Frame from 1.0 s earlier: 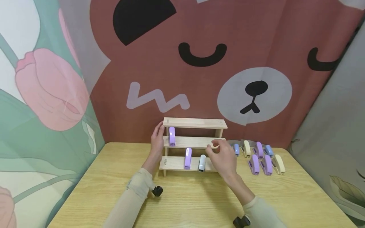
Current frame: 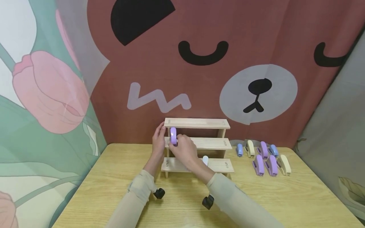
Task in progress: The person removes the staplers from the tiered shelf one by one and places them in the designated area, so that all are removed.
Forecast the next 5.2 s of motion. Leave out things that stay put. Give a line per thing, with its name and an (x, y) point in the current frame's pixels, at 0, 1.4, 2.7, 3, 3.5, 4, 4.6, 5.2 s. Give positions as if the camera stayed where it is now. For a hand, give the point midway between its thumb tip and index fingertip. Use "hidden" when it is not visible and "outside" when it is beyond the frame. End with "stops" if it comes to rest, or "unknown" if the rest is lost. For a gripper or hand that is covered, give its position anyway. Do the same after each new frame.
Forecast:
purple stapler: (173, 136) (175, 138) (195, 139) (209, 141) (228, 144) (242, 149) (246, 156) (244, 159)
right hand: (174, 144) (175, 144) (195, 147) (209, 148) (228, 151) (242, 156) (245, 163) (245, 167)

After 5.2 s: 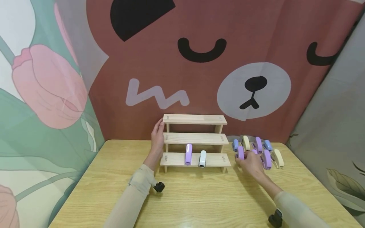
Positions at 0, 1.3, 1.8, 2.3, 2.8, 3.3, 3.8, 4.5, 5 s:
pale blue stapler: (202, 158) (202, 158) (202, 158) (202, 158) (202, 158) (203, 158) (203, 157) (206, 157) (212, 158)
right hand: (241, 161) (245, 156) (238, 155) (225, 157) (207, 164) (204, 161) (205, 164) (209, 164) (215, 165)

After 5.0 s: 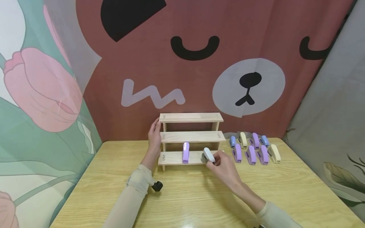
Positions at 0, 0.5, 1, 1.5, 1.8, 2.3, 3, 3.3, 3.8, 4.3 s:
pale blue stapler: (208, 155) (218, 156) (233, 159) (245, 162) (251, 163) (262, 165) (270, 168) stops
right hand: (212, 162) (223, 164) (237, 166) (248, 169) (254, 170) (266, 171) (274, 174) (275, 174) (275, 172) (265, 163)

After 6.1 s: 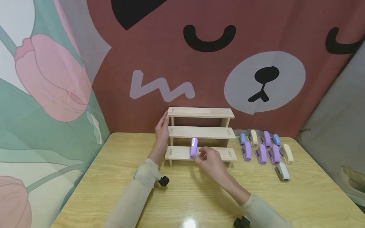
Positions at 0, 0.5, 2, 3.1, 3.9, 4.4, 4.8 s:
purple stapler: (194, 148) (194, 147) (194, 147) (216, 149) (240, 156) (253, 160) (261, 165)
right hand: (197, 155) (193, 155) (195, 155) (216, 157) (242, 166) (253, 169) (261, 174)

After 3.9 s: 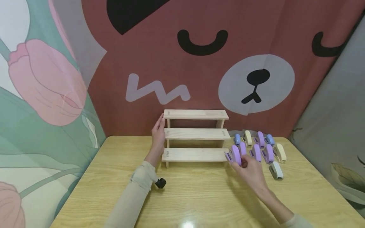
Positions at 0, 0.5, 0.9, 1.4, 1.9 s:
purple stapler: (235, 155) (247, 160) (255, 164) (262, 167) (263, 169)
right hand: (237, 165) (248, 168) (255, 173) (263, 175) (264, 176)

